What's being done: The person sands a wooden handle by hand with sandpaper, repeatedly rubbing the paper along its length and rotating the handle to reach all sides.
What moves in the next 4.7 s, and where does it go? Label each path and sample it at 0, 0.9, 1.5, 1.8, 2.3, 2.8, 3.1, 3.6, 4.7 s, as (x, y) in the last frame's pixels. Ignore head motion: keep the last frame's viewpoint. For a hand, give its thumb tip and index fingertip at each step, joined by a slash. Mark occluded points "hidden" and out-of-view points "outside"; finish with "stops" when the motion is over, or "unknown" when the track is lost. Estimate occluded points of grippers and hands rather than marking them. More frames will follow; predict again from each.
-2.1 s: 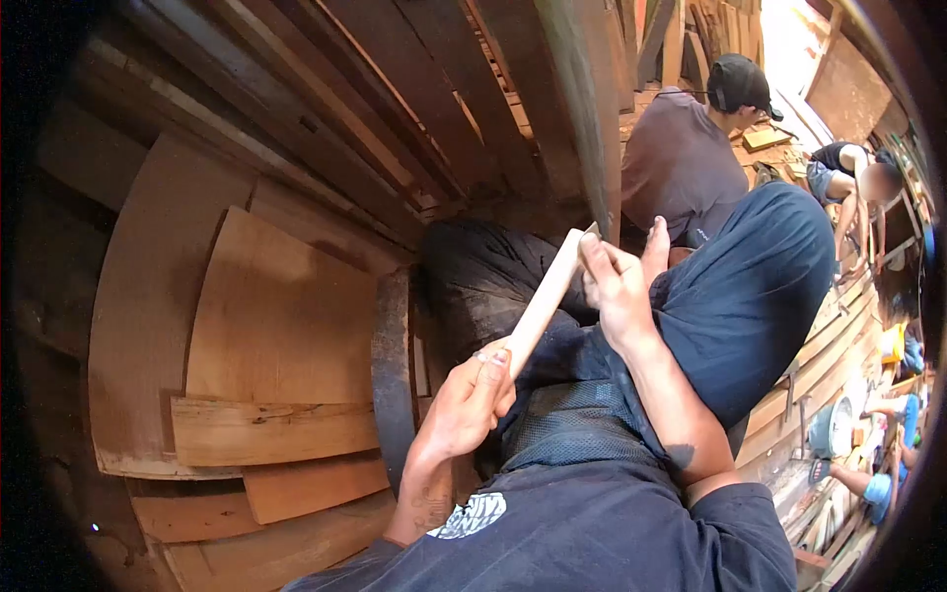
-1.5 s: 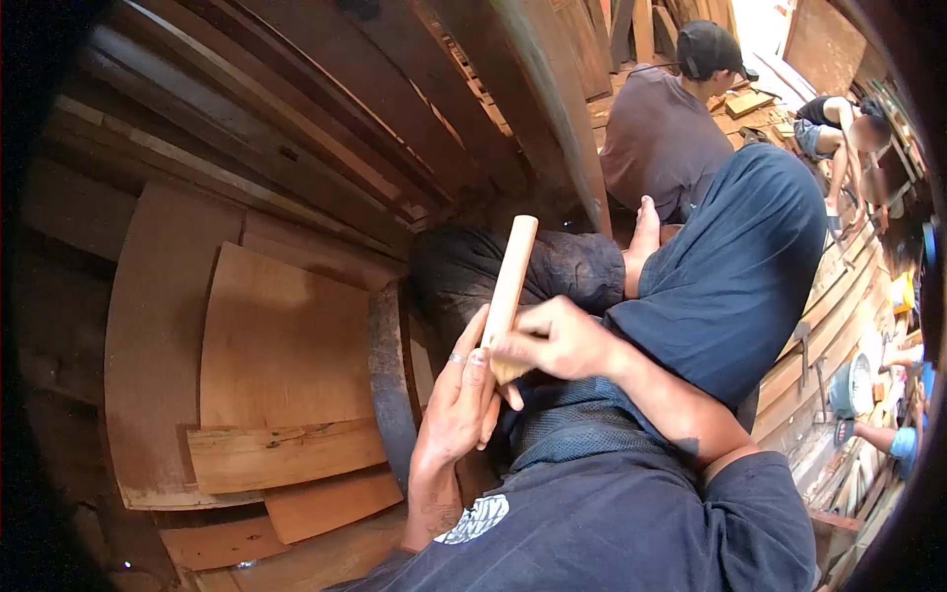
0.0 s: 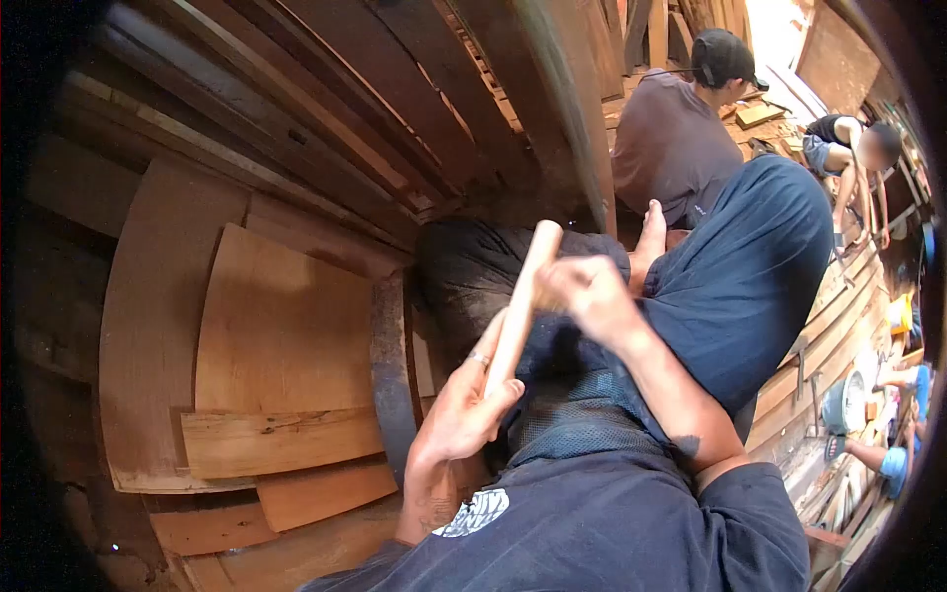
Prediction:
pale wooden handle: (521, 311) (526, 311) (529, 312) (517, 304) (534, 312) (525, 305) (531, 307) (513, 302) (446, 296)
folded brown sandpaper: (546, 293) (537, 322) (553, 279) (522, 363) (564, 276) (533, 324) (563, 264) (508, 349) (438, 345)
left hand: (519, 388)/(505, 318) (554, 400)/(516, 308) (545, 396)/(517, 315) (533, 386)/(503, 312) (509, 360)/(524, 326) (499, 352)/(521, 335) (502, 350)/(523, 332) (487, 341)/(508, 326) (402, 335)/(471, 314)
right hand: (534, 274)/(533, 300) (527, 297)/(527, 320) (544, 255)/(534, 279) (507, 344)/(515, 358) (555, 247)/(546, 275) (526, 301)/(520, 318) (561, 240)/(557, 266) (506, 324)/(504, 322) (471, 363)/(427, 322)

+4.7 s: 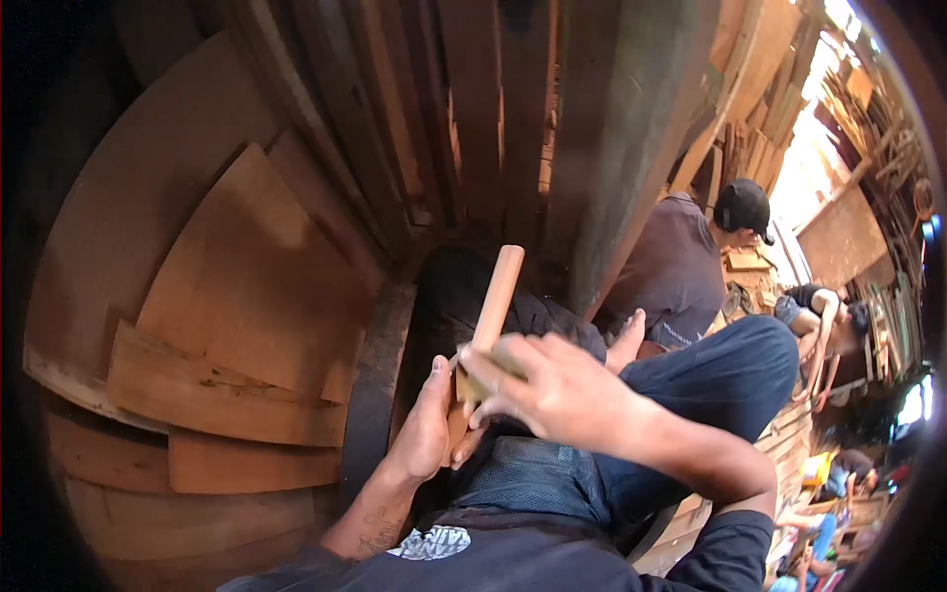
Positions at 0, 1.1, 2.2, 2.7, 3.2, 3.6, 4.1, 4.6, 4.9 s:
folded brown sandpaper: (473, 379) (483, 393) (486, 396) (516, 318) (546, 283) (528, 308) (496, 376) (551, 276) (508, 341)
left hand: (435, 355)/(493, 357) (427, 352)/(496, 351) (425, 353)/(494, 366) (447, 357)/(501, 355) (455, 356)/(500, 366) (445, 358)/(492, 355) (433, 357)/(481, 345) (465, 363)/(501, 365) (460, 362)/(494, 363)
right hand: (498, 406)/(473, 354) (501, 427)/(477, 377) (492, 428)/(467, 379) (533, 353)/(517, 305) (547, 315)/(547, 264) (543, 340)/(526, 286) (514, 397)/(488, 360) (552, 302)/(550, 255) (529, 359)/(509, 314)

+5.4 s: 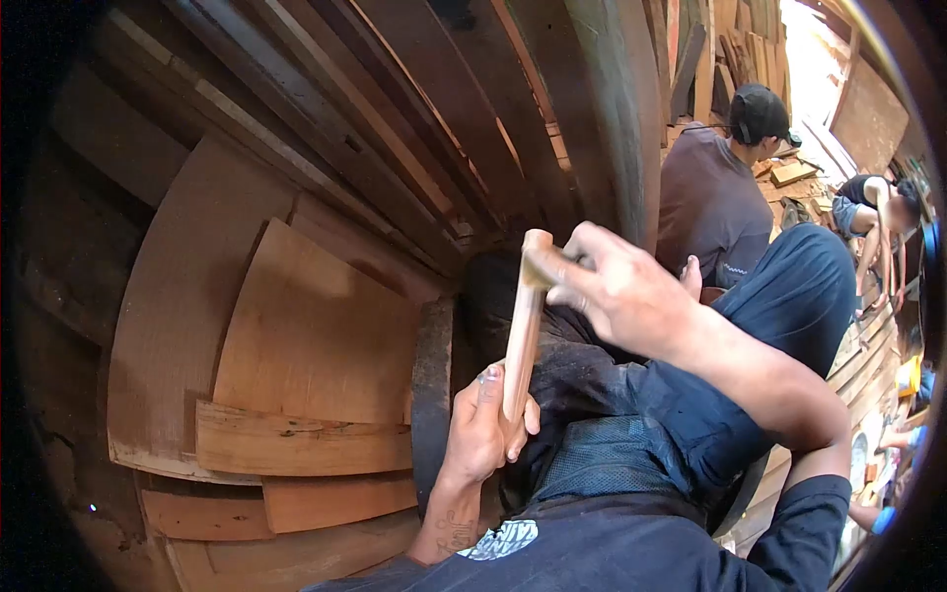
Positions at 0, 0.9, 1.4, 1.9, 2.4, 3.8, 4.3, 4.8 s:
pale wooden handle: (522, 337) (508, 328) (519, 337) (504, 343) (496, 339) (499, 331) (511, 342) (521, 340)
folded brown sandpaper: (540, 269) (506, 354) (536, 249) (513, 309) (496, 389) (502, 353) (514, 284) (529, 259)
left hand: (489, 362)/(534, 360) (478, 363)/(505, 336) (492, 368)/(512, 336) (446, 361)/(504, 336) (435, 362)/(494, 334) (466, 359)/(506, 368) (484, 365)/(513, 346) (497, 365)/(515, 341)
right hand: (561, 308)/(531, 260) (545, 355)/(496, 334) (556, 276)/(532, 235) (543, 330)/(508, 296) (536, 393)/(493, 370) (528, 375)/(498, 343) (546, 309)/(516, 273) (554, 292)/(537, 251)

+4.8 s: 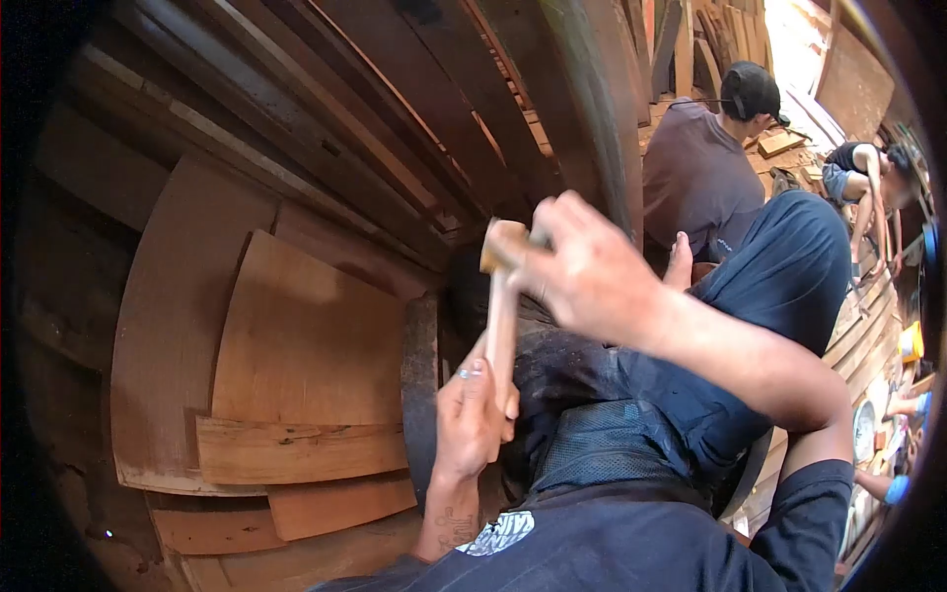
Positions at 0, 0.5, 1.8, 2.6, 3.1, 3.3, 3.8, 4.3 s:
pale wooden handle: (502, 332) (480, 332) (502, 331) (500, 329) (510, 331) (492, 330) (513, 331) (497, 334)
folded brown sandpaper: (500, 249) (482, 326) (519, 267) (490, 318) (527, 221) (493, 311) (534, 213) (505, 291)
left hand: (478, 359)/(497, 333) (470, 357)/(478, 328) (491, 362)/(496, 325) (480, 366)/(496, 335) (488, 361)/(501, 332) (477, 360)/(492, 328) (489, 362)/(502, 331) (481, 360)/(495, 326)
right hand: (528, 280)/(508, 240) (493, 352)/(486, 300) (511, 302)/(530, 284) (510, 356)/(514, 336) (534, 263)/(535, 247) (514, 343)/(507, 322) (539, 246)/(542, 234) (516, 319)/(521, 305)

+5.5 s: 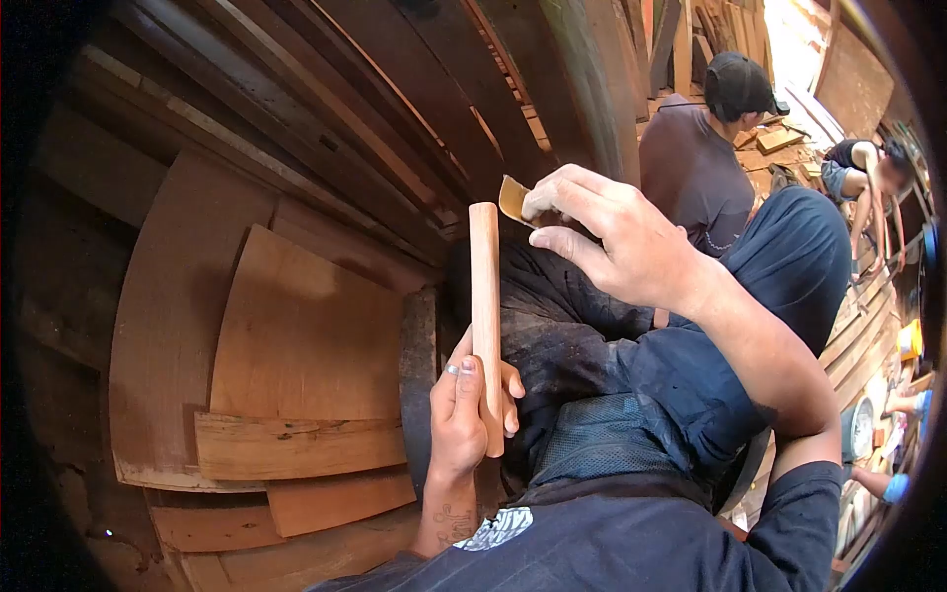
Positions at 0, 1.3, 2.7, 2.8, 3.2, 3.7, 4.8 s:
folded brown sandpaper: (518, 201) (522, 216) (510, 266) (508, 250) (522, 229) (511, 245) (494, 251)
right hand: (543, 239)/(537, 213) (539, 240)/(525, 194) (524, 280)/(508, 254) (526, 264)/(512, 235) (534, 248)/(523, 218) (530, 262)/(516, 238) (530, 280)/(499, 252)

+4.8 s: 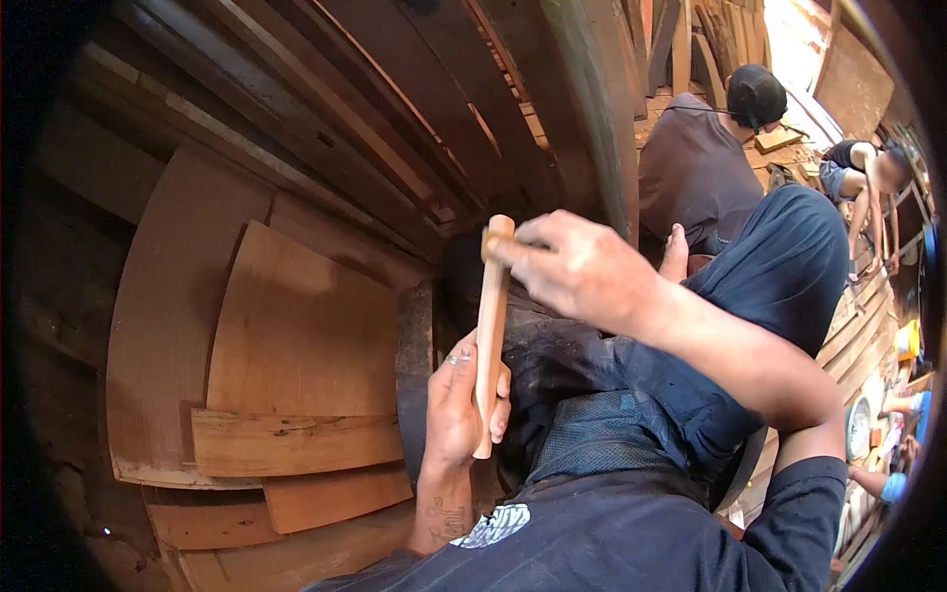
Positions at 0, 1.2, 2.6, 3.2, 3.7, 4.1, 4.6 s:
folded brown sandpaper: (493, 246) (496, 255) (475, 362) (496, 265) (501, 233) (505, 235) (495, 264)
left hand: (462, 343)/(492, 325) (463, 340)/(494, 321) (454, 344)/(488, 330) (465, 341)/(502, 342) (465, 339)/(503, 367) (477, 343)/(507, 327) (471, 343)/(505, 332)
right hand: (528, 275)/(498, 247) (526, 289)/(501, 257) (515, 378)/(473, 354) (532, 295)/(514, 275) (526, 267)/(508, 240) (531, 270)/(517, 249) (524, 303)/(514, 279)

